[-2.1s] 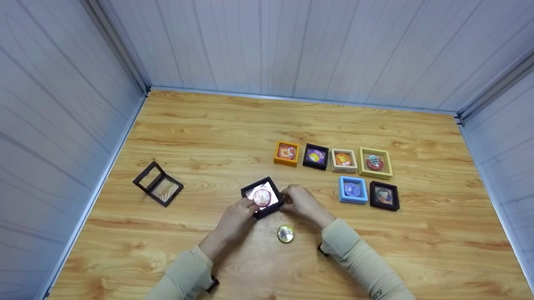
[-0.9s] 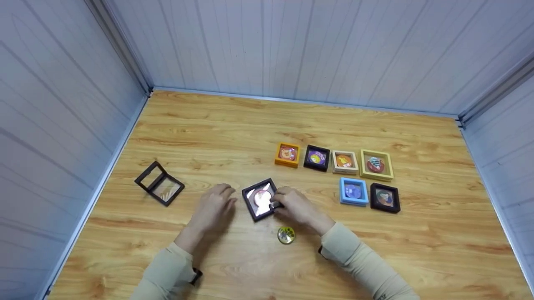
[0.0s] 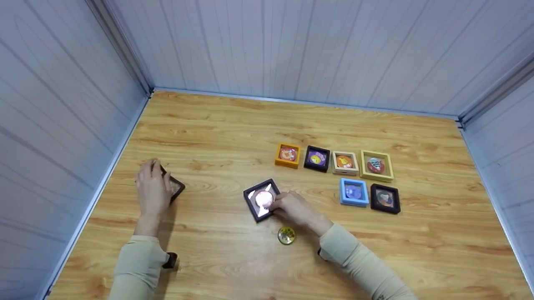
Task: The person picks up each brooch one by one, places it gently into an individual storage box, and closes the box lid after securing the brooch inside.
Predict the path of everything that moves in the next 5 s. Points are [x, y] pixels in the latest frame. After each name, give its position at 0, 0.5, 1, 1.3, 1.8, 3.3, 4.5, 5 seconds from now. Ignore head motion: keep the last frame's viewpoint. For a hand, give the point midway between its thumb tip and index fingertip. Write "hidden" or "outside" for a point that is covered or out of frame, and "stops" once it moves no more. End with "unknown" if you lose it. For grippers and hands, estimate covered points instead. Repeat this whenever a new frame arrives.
large black display box with red brooch: [264, 200] [273, 198] [283, 198] [290, 198] [299, 198] [319, 193] stops
small black hinged display box: [164, 185] [163, 185] [165, 186] [169, 186] [192, 186] [253, 191] [265, 194] [266, 194]
left hand: [161, 165] [145, 170] [141, 176] [147, 176] [171, 174] [237, 176] [252, 180] [252, 180]
right hand: [267, 210] [275, 210] [285, 210] [291, 210] [299, 209] [318, 205] [304, 209] [286, 227]

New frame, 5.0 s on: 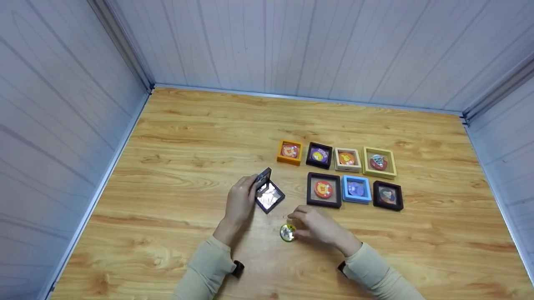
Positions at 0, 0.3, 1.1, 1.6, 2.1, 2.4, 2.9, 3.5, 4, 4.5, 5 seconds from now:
round yellow-green brooch: [288, 232] [288, 232] [288, 233] [288, 233] [283, 221] [276, 208] [271, 198] stops
right hand: [288, 224] [284, 231] [285, 233] [287, 233] [280, 219] [273, 207] [269, 197] [265, 194] [265, 195] [274, 194] [277, 196]

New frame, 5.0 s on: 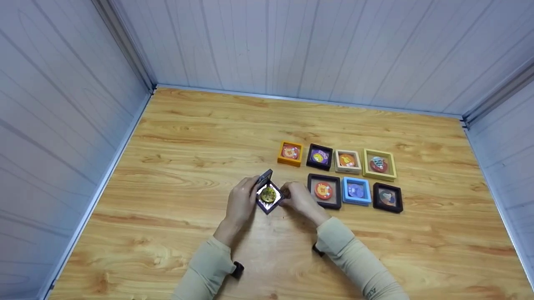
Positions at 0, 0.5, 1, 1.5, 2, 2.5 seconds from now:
left hand: [257, 179] [263, 188] [271, 200] stops

